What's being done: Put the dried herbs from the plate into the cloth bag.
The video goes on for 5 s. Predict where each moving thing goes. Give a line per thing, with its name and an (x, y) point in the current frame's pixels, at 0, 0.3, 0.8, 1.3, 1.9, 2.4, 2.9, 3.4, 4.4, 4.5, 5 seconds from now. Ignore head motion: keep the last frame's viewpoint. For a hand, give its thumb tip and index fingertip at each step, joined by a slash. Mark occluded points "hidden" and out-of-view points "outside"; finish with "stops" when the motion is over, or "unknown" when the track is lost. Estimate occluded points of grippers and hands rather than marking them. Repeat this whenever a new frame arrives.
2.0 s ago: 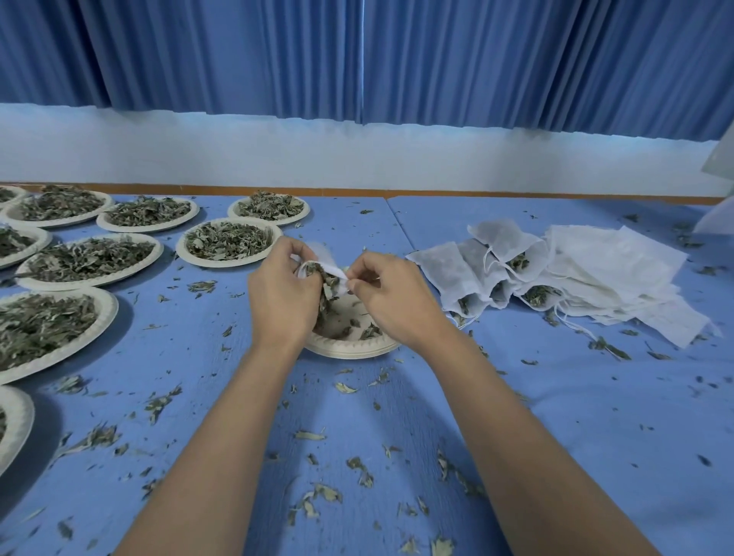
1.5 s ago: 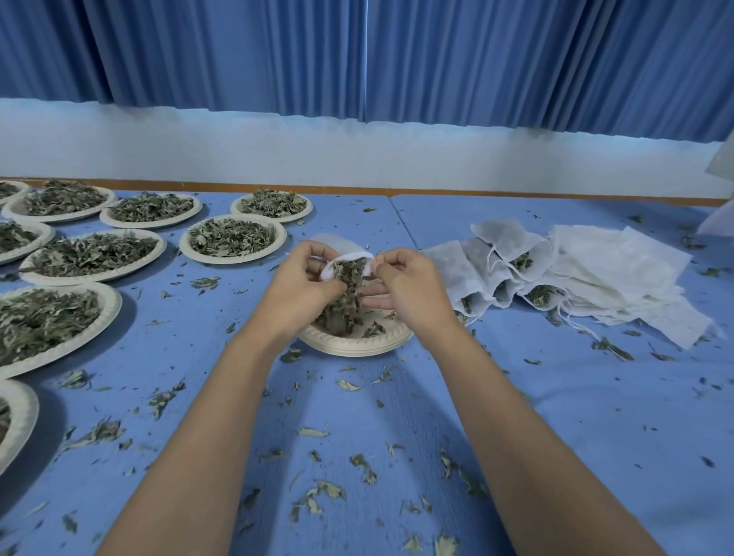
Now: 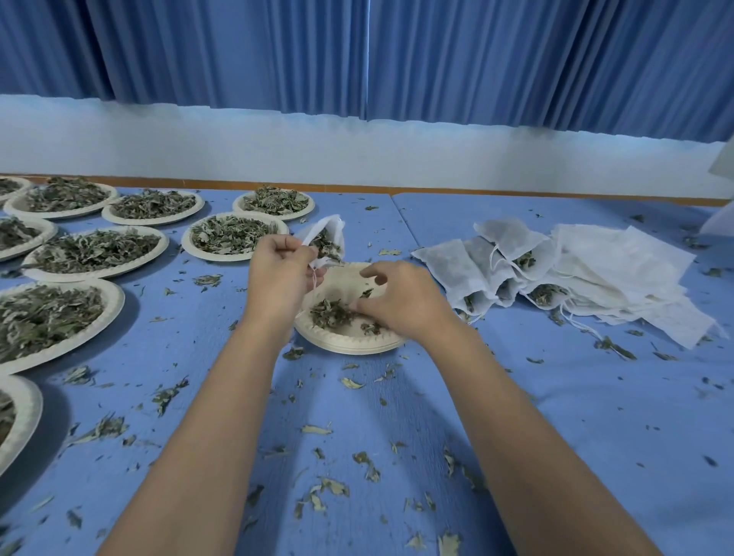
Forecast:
white cloth drawstring bag: (325, 238) (328, 242) (324, 241) (325, 241) (324, 243) (348, 244) (354, 254) (337, 249) (355, 244) (356, 244) (363, 260)
small clump of dried herbs: (333, 314) (333, 314) (334, 316) (328, 322) (341, 317) (355, 257) (364, 276) (356, 258) (357, 263) (357, 262) (367, 261)
left hand: (311, 247)/(300, 247) (315, 245)/(304, 245) (312, 244)/(301, 247) (312, 247)/(302, 248) (311, 246)/(304, 242) (337, 242)/(339, 245) (367, 258)/(366, 257) (346, 246)/(346, 249) (354, 243)/(357, 246) (352, 242)/(354, 245) (360, 256)/(361, 256)
right hand: (352, 296)/(361, 270) (369, 291)/(374, 308) (356, 288)/(350, 275) (348, 318)/(297, 306) (351, 311)/(326, 314) (352, 256)/(350, 247) (371, 269)/(365, 283) (367, 263)/(353, 245) (369, 259)/(358, 270) (365, 259)/(347, 256) (358, 255)/(389, 230)

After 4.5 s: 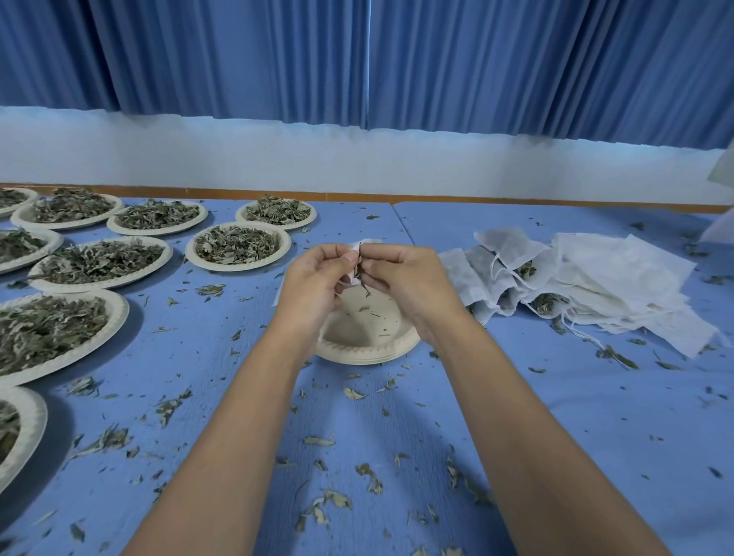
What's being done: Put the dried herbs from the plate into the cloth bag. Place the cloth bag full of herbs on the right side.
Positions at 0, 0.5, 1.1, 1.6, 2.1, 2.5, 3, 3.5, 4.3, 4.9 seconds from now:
white cloth drawstring bag: (358, 254) (365, 271) (368, 274) (357, 262) (357, 279) (359, 286) (365, 267) (410, 241) (481, 243) (487, 253)
left hand: (354, 253)/(356, 256) (362, 267)/(363, 267) (359, 260)/(356, 261) (381, 275)/(344, 236) (349, 253)/(349, 267) (364, 273)/(347, 274) (350, 273)/(337, 276) (390, 251)/(399, 209) (488, 286)/(482, 269) (548, 293)/(586, 279)
right hand: (367, 270)/(349, 266) (360, 265)/(391, 241) (365, 260)/(375, 262) (375, 252)/(376, 255) (371, 259)/(369, 263) (379, 270)/(374, 266) (379, 264)/(377, 262) (432, 260)/(419, 223) (499, 265)/(491, 236) (602, 294)/(588, 301)

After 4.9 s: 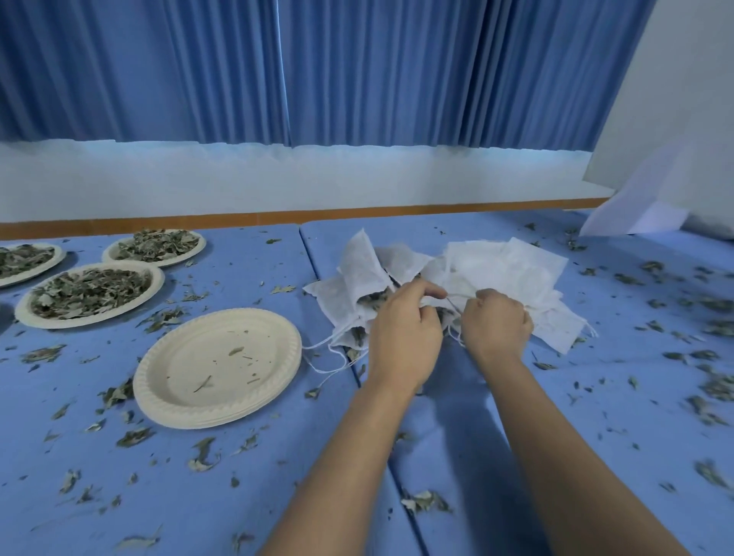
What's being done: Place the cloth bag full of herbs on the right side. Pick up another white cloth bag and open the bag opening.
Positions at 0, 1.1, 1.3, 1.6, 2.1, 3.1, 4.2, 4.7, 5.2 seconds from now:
white cloth drawstring bag: (491, 273) (239, 295) (185, 302) (158, 332) (164, 300) (194, 310) (129, 300) (25, 263) outside
left hand: (419, 313)/(451, 295) (200, 304)/(198, 305) (145, 299)/(144, 291) (125, 308)/(141, 288) (154, 301)/(147, 275) (191, 320)/(184, 314) (90, 319)/(102, 297) outside/(11, 276) outside
right hand: (482, 302)/(473, 310) (280, 263)/(261, 237) (247, 263)/(267, 248) (150, 306)/(166, 290) (184, 316)/(185, 287) (229, 309)/(223, 311) (172, 309)/(164, 312) (140, 281)/(151, 285) (154, 275)/(157, 280)

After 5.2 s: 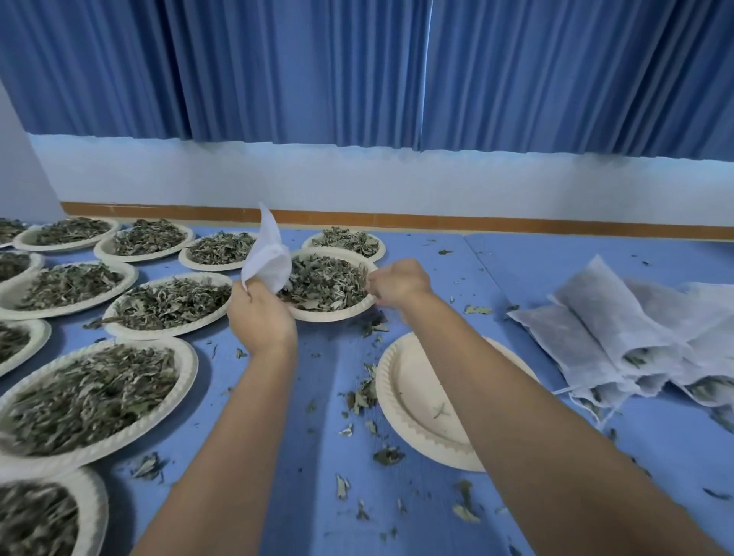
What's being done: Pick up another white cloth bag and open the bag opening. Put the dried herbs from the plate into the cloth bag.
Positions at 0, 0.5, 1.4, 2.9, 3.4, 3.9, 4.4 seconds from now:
white cloth drawstring bag: (267, 254) (334, 306) (361, 327) (406, 324) (406, 324) (437, 321) (404, 323)
paper plate of dried herbs: (322, 284) (439, 356) (508, 439) stops
large clump of dried herbs: (322, 282) (427, 344) (440, 386) (468, 366) (493, 359) (477, 366) (482, 369)
left hand: (240, 285)/(255, 275) (307, 333)/(345, 341) (324, 341)/(329, 324) (384, 317)/(367, 302) (387, 316)/(380, 316) (424, 327)/(424, 323) (457, 343)/(464, 348)
right hand: (369, 279)/(369, 284) (499, 362)/(509, 357) (446, 346)/(462, 305) (477, 363)/(482, 337) (500, 357)/(511, 334) (482, 368)/(489, 345) (484, 357)/(477, 343)

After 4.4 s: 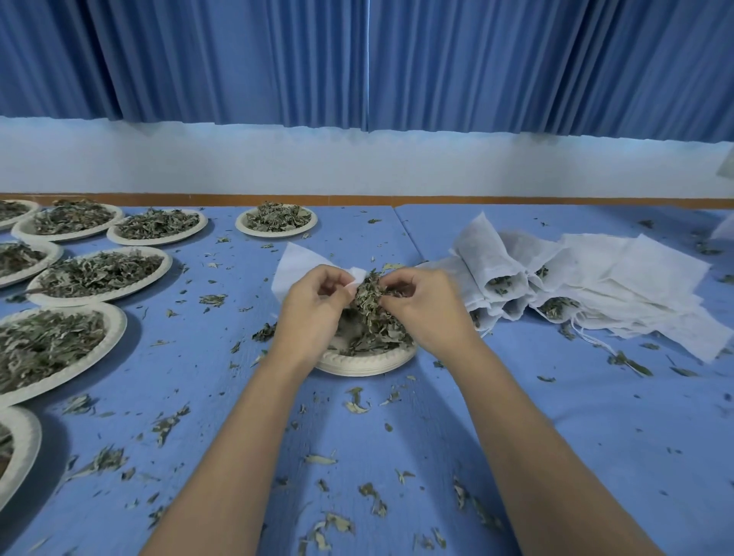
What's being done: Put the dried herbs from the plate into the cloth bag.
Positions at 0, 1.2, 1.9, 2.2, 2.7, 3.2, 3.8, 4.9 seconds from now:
white cloth drawstring bag: (306, 268) (339, 245) (341, 244) (340, 241) (334, 258) (342, 275) (329, 277) (305, 265)
large clump of dried herbs: (370, 300) (364, 311) (363, 305) (366, 303) (367, 301) (357, 308) (350, 304) (358, 301)
left hand: (353, 283)/(355, 285) (353, 292)/(349, 282) (342, 276)/(340, 275) (363, 293)/(347, 274) (346, 281)/(339, 274) (330, 286)/(327, 269) (325, 278)/(319, 255) (335, 267)/(346, 256)
right hand: (377, 294)/(371, 283) (375, 281)/(368, 274) (372, 272)/(369, 278) (377, 270)/(377, 275) (379, 270)/(375, 279) (369, 278)/(365, 280) (363, 326)/(364, 315) (366, 278)/(354, 277)

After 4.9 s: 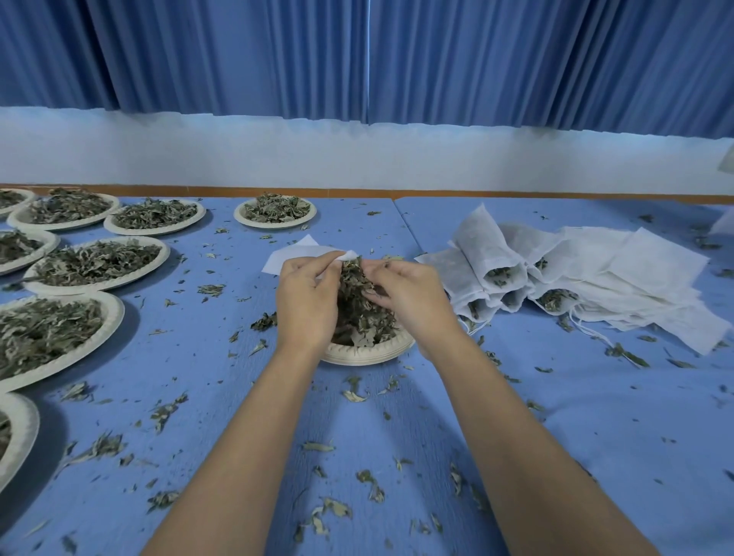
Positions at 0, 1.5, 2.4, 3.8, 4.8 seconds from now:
white cloth drawstring bag: (304, 254) (304, 255) (326, 247) (348, 258) (335, 256)
large clump of dried herbs: (357, 290) (351, 288) (361, 293) (351, 268) (346, 264)
left hand: (334, 257)/(346, 246) (328, 253)/(346, 248) (352, 254)/(373, 252) (332, 241)/(356, 241) (336, 259)/(349, 242)
right hand: (365, 268)/(353, 266) (363, 264)/(371, 252) (357, 266)/(366, 262) (361, 262)/(364, 247) (354, 269)/(358, 255)

